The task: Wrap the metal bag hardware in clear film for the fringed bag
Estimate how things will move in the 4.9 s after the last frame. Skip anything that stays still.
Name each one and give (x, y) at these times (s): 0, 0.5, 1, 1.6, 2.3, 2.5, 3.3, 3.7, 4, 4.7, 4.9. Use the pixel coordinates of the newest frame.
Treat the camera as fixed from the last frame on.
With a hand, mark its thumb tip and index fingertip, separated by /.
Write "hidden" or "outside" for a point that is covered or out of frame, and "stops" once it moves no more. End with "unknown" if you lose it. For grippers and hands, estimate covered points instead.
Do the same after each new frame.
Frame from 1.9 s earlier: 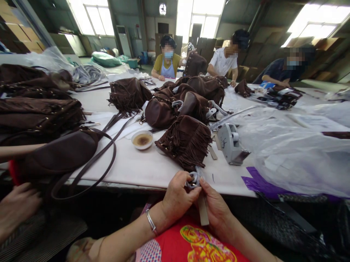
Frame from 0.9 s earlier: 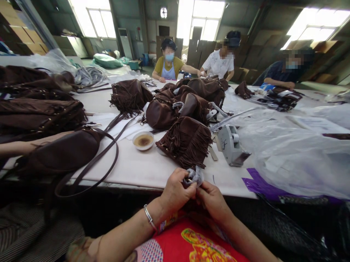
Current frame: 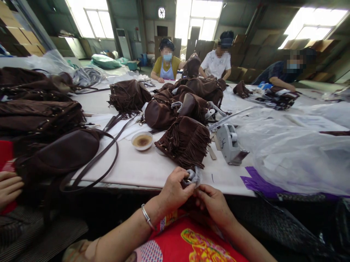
tan cardboard strip: hidden hidden hidden hidden (193, 193) (192, 189) (203, 182) hidden hidden hidden hidden
left hand: (191, 185)/(192, 181) (190, 182)/(190, 178) (194, 188)/(193, 185) (195, 191)/(196, 187) (193, 178)/(191, 183) (198, 180)/(192, 188) (196, 189)/(193, 188) (193, 190)/(193, 192) (189, 188)/(192, 190) (188, 186)/(193, 177) (188, 185)/(192, 173)
right hand: (195, 191)/(194, 196) (196, 188)/(193, 188) (192, 177)/(191, 183) (192, 180)/(192, 186) (206, 189)/(196, 183) (202, 192)/(193, 191) (194, 178)/(194, 183) (195, 185)/(191, 181) (196, 186)/(193, 180) (192, 186)/(194, 187) (192, 185)/(194, 189)

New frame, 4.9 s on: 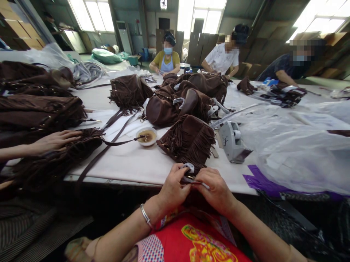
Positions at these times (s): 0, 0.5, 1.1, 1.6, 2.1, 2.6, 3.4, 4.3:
left hand: (190, 183)/(194, 171) (189, 180)/(194, 171) (193, 172)/(190, 179) (190, 163)/(186, 166) (187, 160)/(185, 165) (187, 167)/(186, 166) (187, 167)/(185, 168) (188, 173)/(183, 171)
right hand: (194, 183)/(196, 186) (197, 180)/(196, 172) (197, 182)/(192, 179) (194, 183)/(185, 179) (196, 187)/(189, 189) (195, 186)/(190, 188) (191, 191)/(190, 195) (203, 182)/(197, 175)

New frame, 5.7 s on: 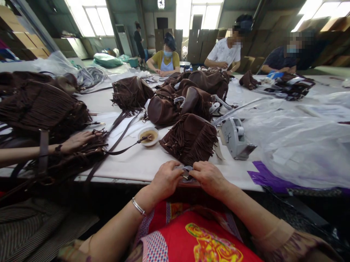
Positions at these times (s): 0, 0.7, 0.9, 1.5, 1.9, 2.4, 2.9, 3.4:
tan cardboard strip: hidden hidden hidden hidden (225, 152) (227, 153) (218, 140) (221, 147)
tan cardboard strip: (218, 152) (218, 152) (218, 152) (218, 152) (218, 152) (218, 152) (220, 158) (223, 165)
left hand: (181, 177)/(186, 173) (183, 177)/(188, 173) (183, 177)/(188, 174) (187, 186)/(188, 178) (186, 181)/(190, 180) (186, 179)/(190, 179) (186, 180)/(190, 178) (188, 176)/(190, 177)
right hand: (193, 175)/(192, 177) (194, 181)/(192, 179) (193, 178)/(193, 178) (187, 183)/(190, 182) (227, 166)/(223, 160) (232, 153)/(229, 150) (217, 147)/(218, 144) (224, 166)/(221, 170)

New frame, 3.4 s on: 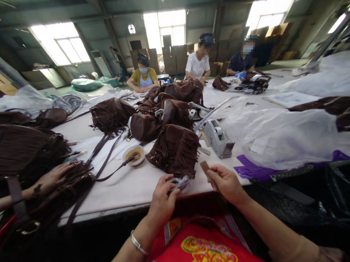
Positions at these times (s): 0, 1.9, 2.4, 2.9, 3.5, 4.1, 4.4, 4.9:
tan cardboard strip: (206, 170) (194, 208) (183, 190) hidden hidden hidden hidden hidden
left hand: (177, 189)/(178, 191) (181, 188)/(180, 194) (180, 187)/(181, 191) (183, 193)/(187, 192) (182, 193)/(185, 196) (180, 193)/(184, 200) (182, 196)/(184, 202) (182, 196)/(186, 198)
right hand: (207, 171)/(207, 175) (184, 200)/(183, 198) (187, 200)/(184, 191) (182, 190)/(181, 195) (182, 188)/(178, 193) (175, 190)/(180, 194) (178, 192)/(180, 198) (180, 192)/(185, 197)

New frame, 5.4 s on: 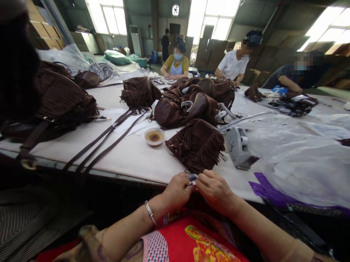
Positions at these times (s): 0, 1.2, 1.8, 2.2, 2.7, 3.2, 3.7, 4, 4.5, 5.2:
left hand: (194, 186)/(193, 194) (197, 181)/(197, 186) (196, 180)/(196, 184) (196, 183)/(199, 184) (196, 192)/(200, 184) (195, 194)/(202, 187) (196, 185)/(198, 194) (203, 183)/(202, 193) (203, 186)/(202, 196) (191, 186)/(194, 185)
right hand: (196, 184)/(200, 191) (256, 149)/(254, 153) (252, 162)/(250, 165) (218, 185)/(213, 188) (198, 185)/(200, 195) unknown

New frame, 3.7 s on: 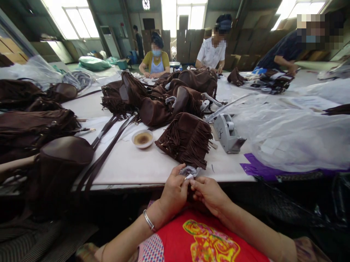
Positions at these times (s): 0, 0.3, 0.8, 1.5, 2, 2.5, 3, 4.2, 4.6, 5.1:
brown fringed bag with film-wrapped handle: (185, 139) (187, 139) (186, 140) (186, 140) (186, 142) (187, 141) (186, 139) (187, 130) (188, 129) (190, 130)
left hand: (187, 179)/(190, 187) (192, 176)/(194, 186) (193, 179)/(194, 189) (183, 181)/(186, 180) (185, 188)/(185, 179) (186, 197)/(195, 172) (195, 194)/(192, 173) (175, 153)/(172, 150) (175, 151)/(172, 147) (168, 170)/(176, 171)
right hand: (189, 181)/(192, 187) (187, 184)/(187, 187) (191, 175)/(193, 184) (195, 182)/(195, 185) (196, 181)/(190, 175) (207, 175)/(202, 170) (199, 168)/(200, 160) (190, 162)/(185, 154) (189, 156)/(188, 144) (196, 149)/(195, 147)

